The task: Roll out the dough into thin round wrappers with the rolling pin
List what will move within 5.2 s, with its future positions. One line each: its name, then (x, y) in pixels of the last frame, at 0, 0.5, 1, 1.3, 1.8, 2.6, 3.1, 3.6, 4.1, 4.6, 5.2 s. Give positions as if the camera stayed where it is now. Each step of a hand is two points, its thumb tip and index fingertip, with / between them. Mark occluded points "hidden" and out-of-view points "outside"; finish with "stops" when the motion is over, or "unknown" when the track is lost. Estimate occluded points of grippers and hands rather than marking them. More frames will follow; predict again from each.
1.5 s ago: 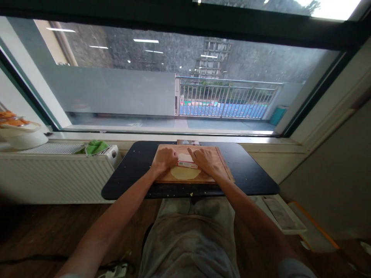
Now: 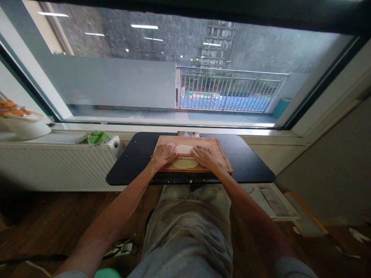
wooden rolling pin with red and white label: (184, 156) (185, 160) (185, 152) (185, 151) (185, 154) (185, 150) (185, 145) (185, 148) (185, 151) stops
left hand: (175, 148)/(174, 151) (175, 152)/(173, 153) (174, 140)/(173, 139) (174, 139)/(173, 138) (177, 148)/(173, 152) (179, 143)/(175, 146) (178, 139)/(174, 143) (178, 142)/(174, 145) (178, 146)/(174, 150) (178, 140)/(174, 144) (179, 145)/(174, 149)

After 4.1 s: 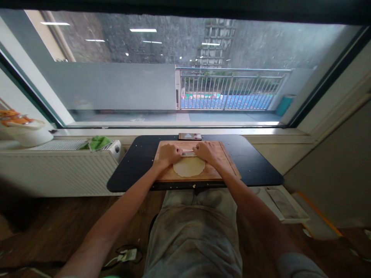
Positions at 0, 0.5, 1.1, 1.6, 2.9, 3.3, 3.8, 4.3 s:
wooden rolling pin with red and white label: (187, 154) (187, 150) (187, 154) (187, 152) (188, 161) (190, 161) (190, 170) (190, 161)
left hand: (180, 148)/(176, 152) (180, 143)/(176, 146) (180, 147)/(176, 152) (181, 144)/(177, 149) (181, 157)/(177, 161) (177, 154)/(175, 152) (180, 167)/(180, 163) (184, 158)/(182, 153)
right hand: (195, 147)/(197, 150) (193, 141)/(196, 141) (194, 147)/(197, 151) (194, 145)/(196, 149) (195, 154)/(197, 157) (201, 151)/(199, 151) (200, 166)/(198, 161) (196, 155)/(197, 150)

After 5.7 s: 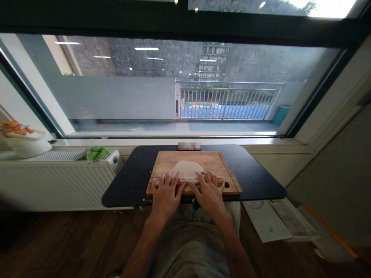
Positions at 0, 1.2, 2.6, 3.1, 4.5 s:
wooden rolling pin with red and white label: (188, 180) (188, 179) (188, 178) (188, 172) (188, 185)
left hand: (181, 184)/(180, 172) (183, 182)/(182, 171) (180, 183)/(179, 175) (183, 175)/(179, 168) (178, 187)/(178, 180)
right hand: (192, 181)/(195, 173) (193, 182)/(195, 170) (194, 182)/(196, 168) (190, 174)/(194, 162) (196, 190)/(196, 179)

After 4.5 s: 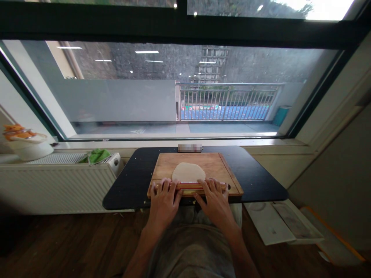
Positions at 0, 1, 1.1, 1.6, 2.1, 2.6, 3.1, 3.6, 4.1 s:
left hand: (179, 189)/(179, 182) (182, 187)/(178, 177) (182, 186)/(179, 175) (179, 193)/(180, 180) (179, 198)/(182, 182) (179, 195)/(180, 181) stops
right hand: (197, 191)/(197, 181) (198, 184)/(196, 174) (198, 181)/(195, 173) (198, 177)/(195, 173) (201, 182)/(198, 177) (200, 180)/(197, 173) (197, 172)/(195, 166) (203, 183)/(200, 172) (199, 174)/(196, 172)

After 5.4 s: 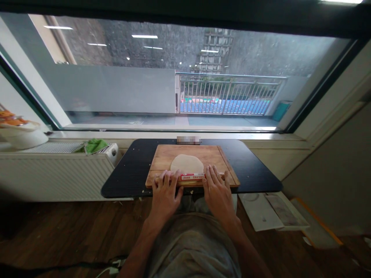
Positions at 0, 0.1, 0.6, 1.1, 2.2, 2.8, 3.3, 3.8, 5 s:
right hand: (205, 179)/(204, 166) (203, 174)/(203, 163) (197, 164)/(198, 159) (200, 168)/(201, 160) (200, 166)/(196, 161) (203, 175)/(200, 165) (196, 161)/(194, 157) (204, 175)/(200, 166) (199, 169)/(197, 162)

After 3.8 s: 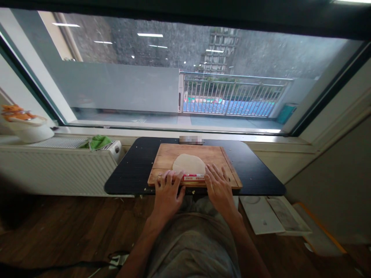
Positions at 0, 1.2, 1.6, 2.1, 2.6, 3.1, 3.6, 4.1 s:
left hand: (182, 184)/(183, 171) (182, 185)/(182, 172) (182, 187)/(182, 172) (185, 196)/(182, 177) (185, 204)/(183, 181) (202, 228)/(206, 202) (174, 187)/(178, 185) (172, 165)/(175, 162)
right hand: (206, 176)/(202, 166) (201, 170)/(200, 163) (200, 165)/(200, 161) (196, 164)/(197, 160) (190, 161)/(190, 156) (178, 162)/(177, 151) (170, 168)/(165, 158) (176, 163)/(175, 163)

